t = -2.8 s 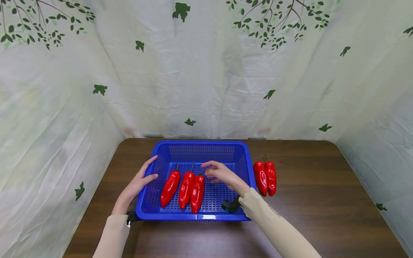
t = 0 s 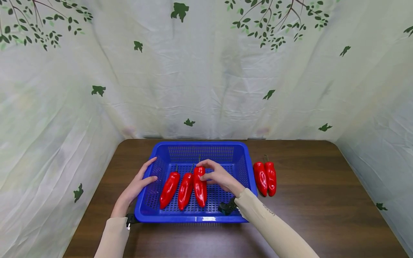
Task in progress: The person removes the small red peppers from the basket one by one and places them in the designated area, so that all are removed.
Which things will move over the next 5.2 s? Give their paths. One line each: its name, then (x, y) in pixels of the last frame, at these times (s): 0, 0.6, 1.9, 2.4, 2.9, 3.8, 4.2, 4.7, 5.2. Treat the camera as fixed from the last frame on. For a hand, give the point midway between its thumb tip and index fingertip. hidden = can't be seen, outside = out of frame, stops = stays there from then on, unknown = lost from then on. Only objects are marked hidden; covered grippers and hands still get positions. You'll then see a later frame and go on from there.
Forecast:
small red pepper: (200, 186) (201, 182) (218, 174) (225, 172) (233, 170) (249, 169) (257, 170) (264, 173) (270, 173)
right hand: (192, 172) (194, 168) (210, 159) (217, 156) (226, 154) (244, 154) (252, 154) (258, 157) (264, 157)

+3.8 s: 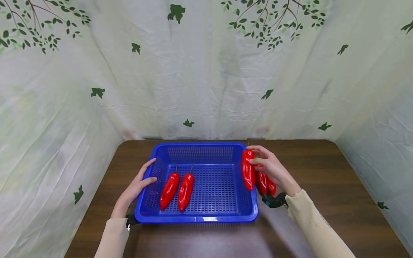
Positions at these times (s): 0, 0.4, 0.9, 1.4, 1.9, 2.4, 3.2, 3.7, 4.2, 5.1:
small red pepper: (248, 169) (256, 170) (262, 172) (269, 173) (275, 173) (280, 174) (282, 177) stops
right hand: (243, 154) (251, 154) (257, 157) (263, 157) (269, 158) (274, 159) (276, 162) stops

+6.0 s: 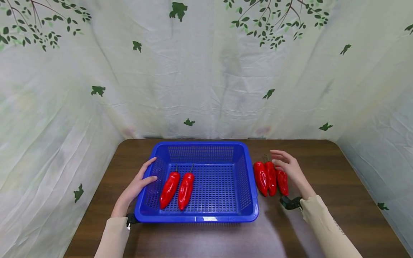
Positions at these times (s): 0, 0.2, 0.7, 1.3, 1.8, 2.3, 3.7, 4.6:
right hand: (266, 155) (261, 154) (248, 155) (237, 157) (226, 157) (214, 160) (193, 167) (183, 178)

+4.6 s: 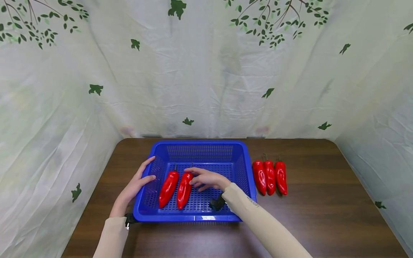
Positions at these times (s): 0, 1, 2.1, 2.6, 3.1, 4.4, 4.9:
small red pepper: (184, 190) (183, 194) (184, 192) (188, 183) (192, 180) (209, 173) (218, 171)
right hand: (181, 177) (178, 180) (178, 178) (179, 171) (184, 168) (201, 159) (210, 158)

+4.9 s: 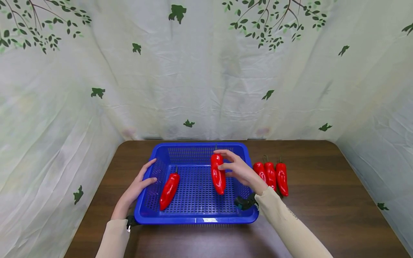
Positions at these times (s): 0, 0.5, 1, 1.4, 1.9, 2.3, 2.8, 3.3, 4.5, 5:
small red pepper: (218, 173) (226, 172) (233, 170) (240, 168) (249, 168) (255, 168) (261, 168) (269, 168) (284, 168) (289, 170)
right hand: (210, 159) (218, 158) (226, 156) (233, 154) (243, 154) (249, 153) (255, 153) (262, 152) (279, 153) (284, 155)

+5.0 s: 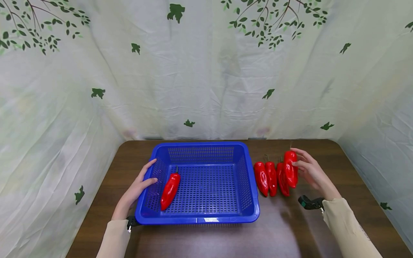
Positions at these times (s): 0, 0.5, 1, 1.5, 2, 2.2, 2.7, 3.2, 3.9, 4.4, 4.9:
small red pepper: (290, 169) (294, 170) (296, 173) (296, 176) (295, 177) (295, 177) (294, 178) stops
right hand: (285, 154) (288, 156) (290, 158) (290, 161) (289, 164) (288, 164) (289, 164) (293, 162) (282, 159) (274, 157) (263, 154)

